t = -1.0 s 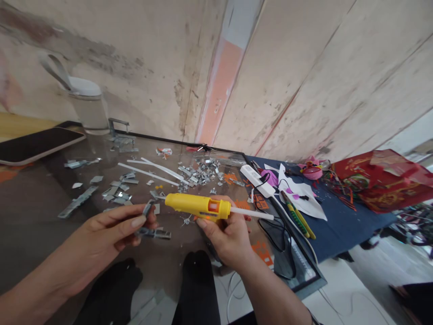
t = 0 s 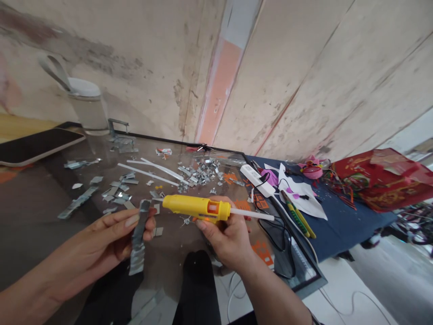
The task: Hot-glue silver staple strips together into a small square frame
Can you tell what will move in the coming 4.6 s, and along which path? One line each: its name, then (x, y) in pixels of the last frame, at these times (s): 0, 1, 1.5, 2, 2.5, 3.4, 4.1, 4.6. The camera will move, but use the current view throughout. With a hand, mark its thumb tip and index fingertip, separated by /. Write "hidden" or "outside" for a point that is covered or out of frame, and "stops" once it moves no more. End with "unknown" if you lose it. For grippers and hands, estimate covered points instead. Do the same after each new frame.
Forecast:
yellow hot glue gun: (197, 209) (193, 217) (192, 217) (194, 215) (193, 216) (192, 221) (201, 208) (192, 219)
L-shaped silver staple strip assembly: (138, 237) (138, 238) (139, 240) (141, 240) (144, 237) (146, 227) (143, 229) (146, 232)
right hand: (197, 224)/(206, 205) (199, 230)/(200, 212) (197, 230)/(200, 211) (198, 229)/(202, 210) (198, 229)/(202, 212) (200, 234)/(199, 215) (204, 224)/(209, 206) (198, 232)/(198, 213)

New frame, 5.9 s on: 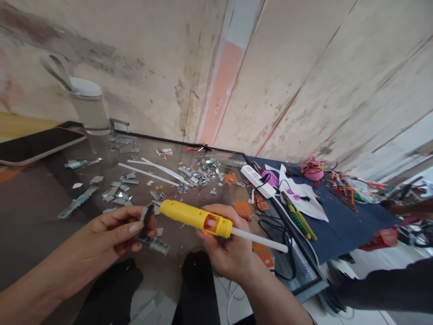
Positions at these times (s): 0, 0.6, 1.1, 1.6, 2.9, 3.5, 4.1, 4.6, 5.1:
yellow hot glue gun: (196, 218) (197, 215) (197, 213) (192, 216) (207, 201) (209, 200) (191, 209) (183, 215) (201, 201)
L-shaped silver staple strip assembly: (145, 235) (144, 236) (146, 235) (147, 223) (139, 224) (140, 255) (141, 260) (141, 263) (140, 258)
left hand: (145, 225)/(145, 214) (144, 226)/(146, 216) (147, 228)/(148, 216) (151, 226)/(150, 209) (146, 215)/(145, 205) (161, 238)/(163, 231) (161, 241)/(163, 233) (162, 246)/(165, 238) (159, 237)/(164, 230)
right hand: (200, 233)/(203, 212) (201, 230)/(204, 211) (201, 227)/(204, 209) (198, 230)/(200, 212) (205, 216)/(216, 200) (209, 214)/(215, 201) (180, 233)/(196, 212) (173, 242)/(189, 216) (201, 211)/(204, 207)

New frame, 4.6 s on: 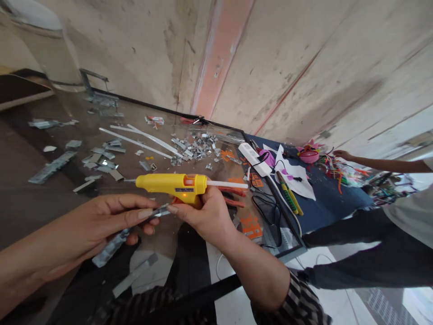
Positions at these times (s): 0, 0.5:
yellow hot glue gun: (173, 185) (194, 172)
left hand: (152, 215)/(155, 207) (148, 207)/(154, 201)
right hand: (162, 212)/(180, 187) (194, 182)/(197, 179)

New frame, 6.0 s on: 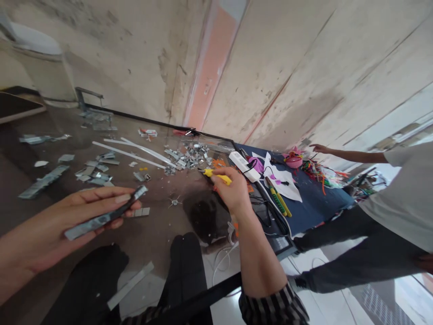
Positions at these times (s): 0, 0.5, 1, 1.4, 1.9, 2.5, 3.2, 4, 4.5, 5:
L-shaped silver staple strip assembly: hidden (119, 221) (126, 223) (132, 220) (147, 210) (150, 211) (136, 202) (118, 190) (119, 189) (110, 188)
right hand: (214, 177)/(212, 174) (147, 211)/(149, 187) (157, 211)/(154, 206) (158, 211)/(151, 200) (156, 216)/(159, 206) (156, 214)/(160, 208) (174, 187)/(173, 186) (148, 210)/(148, 211) (151, 207)/(146, 213) (227, 179)/(227, 177)

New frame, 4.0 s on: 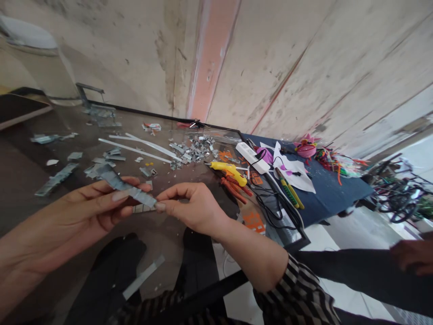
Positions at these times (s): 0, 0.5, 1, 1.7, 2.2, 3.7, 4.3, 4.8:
yellow hot glue gun: (228, 171) (228, 171) (227, 167) (224, 145) (172, 159) (167, 174) (167, 174) (162, 179)
L-shaped silver staple strip assembly: (124, 187) (124, 185) (115, 185) (103, 184) (76, 181) stops
right hand: (155, 206)/(154, 207) (157, 203)/(153, 209) (234, 171)/(234, 170) (229, 164)/(232, 146) (182, 189)/(184, 174) (168, 184)/(169, 187) (168, 184)/(169, 188) (165, 188)/(166, 192)

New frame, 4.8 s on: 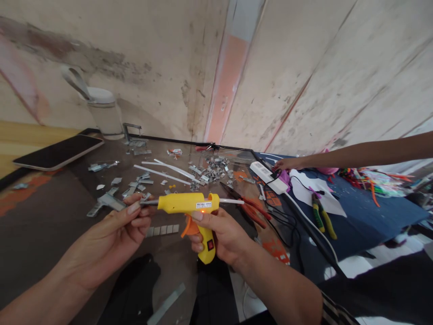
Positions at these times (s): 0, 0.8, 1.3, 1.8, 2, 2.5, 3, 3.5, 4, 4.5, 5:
yellow hot glue gun: (191, 206) (199, 198) (203, 202) (210, 203) (206, 205) stops
left hand: (140, 208)/(137, 195) (143, 210)/(138, 197) (147, 209)/(140, 197) (153, 213)/(143, 198) (153, 213)/(144, 199) stops
right hand: (193, 214)/(192, 216) (199, 208)/(197, 209) (196, 219)/(201, 208) (204, 219)/(212, 206) (202, 222)/(210, 207) (198, 222)/(204, 207) (199, 222)/(204, 209) (198, 223)/(204, 209) (197, 223)/(202, 207) (198, 223)/(201, 209) (199, 225)/(202, 212)

